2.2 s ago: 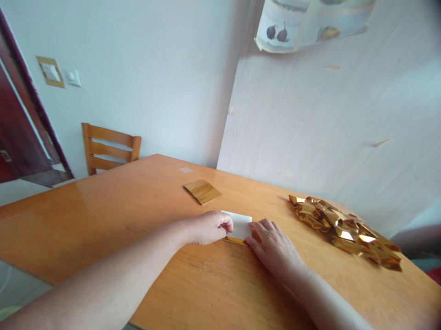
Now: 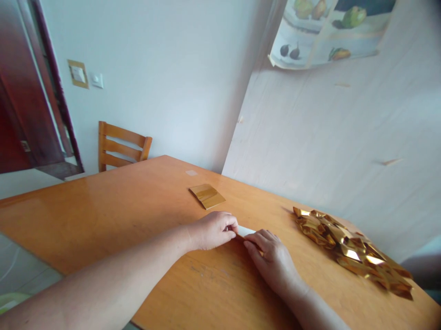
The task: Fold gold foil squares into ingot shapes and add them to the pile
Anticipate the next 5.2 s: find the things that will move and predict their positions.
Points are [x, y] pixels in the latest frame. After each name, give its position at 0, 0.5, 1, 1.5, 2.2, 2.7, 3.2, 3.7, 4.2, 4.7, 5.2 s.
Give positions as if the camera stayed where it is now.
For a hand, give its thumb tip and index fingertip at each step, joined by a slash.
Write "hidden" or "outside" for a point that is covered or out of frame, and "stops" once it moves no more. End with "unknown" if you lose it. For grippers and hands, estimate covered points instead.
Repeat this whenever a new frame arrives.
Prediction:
left hand: [232, 235]/[235, 236] [236, 230]/[238, 233] [241, 231]/[241, 230] [241, 232]/[243, 231] [243, 231]/[243, 231] [241, 229]/[243, 232] [242, 231]/[242, 236] [242, 233]/[242, 236] [243, 234]/[242, 238] [242, 229]/[241, 234] [242, 228]/[240, 232]
right hand: [248, 243]/[243, 243] [250, 242]/[245, 238] [255, 238]/[249, 241] [255, 238]/[250, 239] [255, 239]/[250, 238] [254, 239]/[250, 238] [250, 240]/[248, 239] [252, 240]/[249, 243] [251, 240]/[248, 243] [255, 238]/[253, 240] [256, 236]/[254, 240]

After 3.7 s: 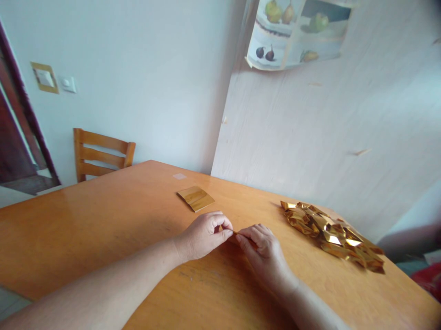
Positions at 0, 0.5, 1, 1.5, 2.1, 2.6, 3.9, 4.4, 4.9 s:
left hand: [230, 232]/[230, 236] [231, 233]/[230, 237] [230, 228]/[229, 234] [230, 227]/[228, 232] [229, 227]/[228, 231] [232, 231]/[232, 234] [230, 226]/[230, 232] [229, 224]/[227, 229] [227, 223]/[227, 228]
right hand: [240, 238]/[238, 242] [239, 238]/[236, 241] [243, 236]/[241, 238] [244, 234]/[242, 238] [245, 233]/[243, 239] [241, 237]/[238, 236] [251, 228]/[249, 232] [254, 225]/[250, 229] [259, 224]/[255, 221]

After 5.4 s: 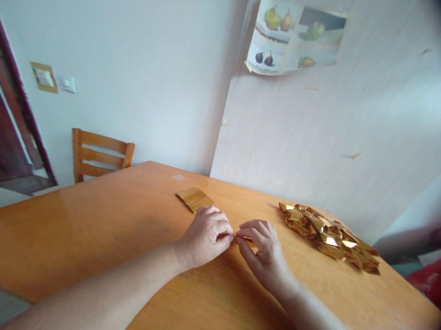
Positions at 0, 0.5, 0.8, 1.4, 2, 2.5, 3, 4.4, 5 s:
gold foil square with white back: [236, 238] [234, 233] [232, 230] [234, 232] [233, 238] [236, 233] [244, 226] [234, 237] [231, 274]
left hand: [230, 234]/[231, 241] [227, 227]/[226, 234] [225, 224]/[224, 230] [224, 231]/[231, 223] [225, 234]/[226, 237] [217, 226]/[218, 229] [215, 221]/[217, 225] [226, 232]/[226, 233] [231, 251]/[223, 253]
right hand: [242, 240]/[236, 238] [251, 235]/[247, 235] [260, 230]/[257, 229] [247, 236]/[242, 237] [241, 240]/[237, 241] [248, 236]/[243, 237] [255, 230]/[252, 232] [254, 230]/[250, 224] [242, 235]/[240, 247]

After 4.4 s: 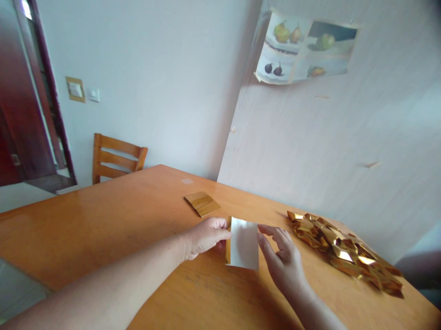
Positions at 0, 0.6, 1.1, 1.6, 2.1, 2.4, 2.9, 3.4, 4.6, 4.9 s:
gold foil square with white back: [242, 244] [238, 281] [243, 252] [243, 247] [242, 249] [240, 250] [238, 258] [237, 267] stops
left hand: [233, 238]/[233, 239] [239, 257]/[231, 259] [236, 242]/[236, 240] [236, 232]/[233, 233] [233, 227]/[229, 233] [232, 228]/[229, 234] [230, 236]/[227, 240] [225, 247]/[232, 252] [225, 259]/[228, 266] [224, 259]/[232, 264]
right hand: [262, 237]/[258, 231] [250, 241]/[248, 254] [262, 233]/[260, 242] [263, 231]/[261, 241] [265, 231]/[263, 241] [265, 233]/[260, 229] [258, 240]/[255, 237] [254, 252]/[252, 244] [253, 253]/[251, 244] [244, 250]/[251, 241]

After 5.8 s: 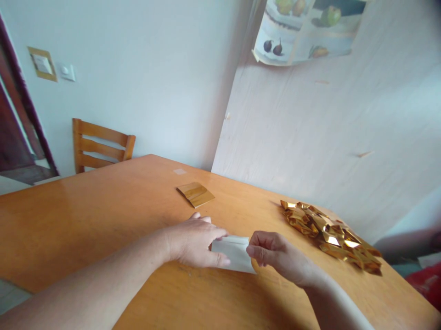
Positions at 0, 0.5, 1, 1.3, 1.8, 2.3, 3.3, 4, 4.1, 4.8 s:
gold foil square with white back: [233, 254] [232, 253] [230, 247] [230, 246] [230, 243] [232, 242] [231, 240] stops
left hand: [228, 261]/[226, 247] [230, 264]/[224, 249] [228, 256]/[223, 249] [224, 242]/[226, 241] [223, 236]/[230, 234] [221, 239]/[224, 244] [217, 241]/[225, 239] [209, 232]/[222, 228] [210, 231]/[221, 228] [215, 239]/[222, 228]
right hand: [248, 248]/[254, 258] [254, 310]/[250, 311] [247, 275]/[235, 272] [245, 266]/[234, 258] [239, 270]/[236, 263] [231, 277]/[229, 264] [222, 277]/[225, 253] [221, 273]/[224, 248] stops

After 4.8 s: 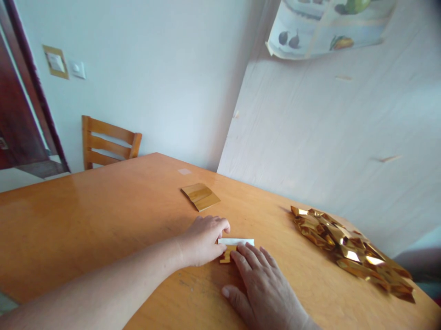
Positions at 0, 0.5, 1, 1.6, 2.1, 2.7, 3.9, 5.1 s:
gold foil square with white back: [234, 250] [236, 251] [233, 258] [233, 258] [235, 258] [235, 259] [240, 260] [240, 262]
left hand: [221, 247]/[228, 236] [220, 246]/[226, 246] [217, 250]/[224, 250] [215, 247]/[225, 247] [218, 246]/[226, 248] [218, 247]/[223, 254] [227, 252]/[236, 267] [229, 260]/[229, 268]
right hand: [226, 288]/[230, 257] [264, 244]/[258, 235] [253, 260]/[247, 245] [253, 257]/[246, 247] [254, 259]/[251, 256] [254, 259]/[249, 263] [260, 255]/[253, 260] [238, 262]/[250, 233]

